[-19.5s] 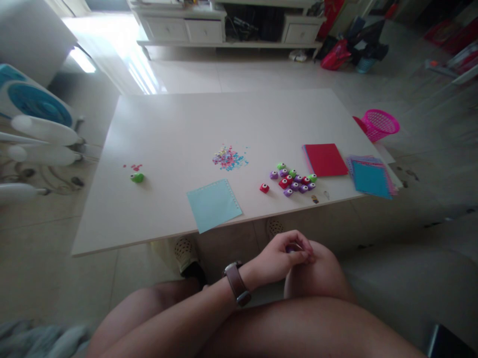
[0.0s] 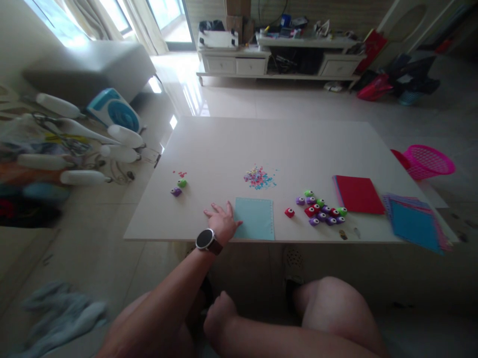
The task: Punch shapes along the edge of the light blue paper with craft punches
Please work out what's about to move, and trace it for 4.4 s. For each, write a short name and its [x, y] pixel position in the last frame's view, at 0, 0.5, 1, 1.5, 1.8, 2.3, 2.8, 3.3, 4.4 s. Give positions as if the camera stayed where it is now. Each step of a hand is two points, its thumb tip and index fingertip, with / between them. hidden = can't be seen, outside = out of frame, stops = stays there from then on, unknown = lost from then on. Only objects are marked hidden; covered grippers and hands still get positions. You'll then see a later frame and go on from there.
light blue paper sheet: [254, 218] [254, 218] [254, 218] [254, 218] [254, 218] [254, 218] [254, 218] [254, 218] [244, 217]
red craft punch: [290, 213] [290, 213] [290, 213] [290, 213] [290, 213] [290, 213] [290, 213] [290, 214] [273, 225]
left hand: [240, 222]/[226, 201] [240, 222]/[226, 201] [240, 222]/[226, 201] [240, 222]/[226, 202] [240, 222]/[226, 202] [240, 222]/[227, 202] [238, 221]/[225, 200] [259, 241]/[264, 227] [250, 236]/[251, 238]

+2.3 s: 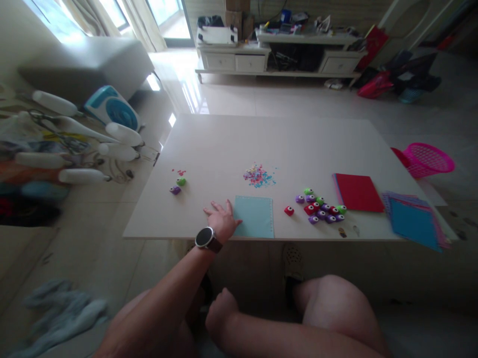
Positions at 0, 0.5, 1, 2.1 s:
light blue paper sheet: [254, 216] [254, 216] [254, 216] [243, 215]
red craft punch: [289, 211] [289, 211] [290, 211] [273, 223]
left hand: [240, 220]/[226, 200] [238, 219]/[224, 198] [258, 239]/[263, 225] [249, 233]/[250, 236]
right hand: [214, 333]/[213, 325] [223, 302]/[223, 301] [289, 218]/[287, 209] [271, 225]/[268, 225]

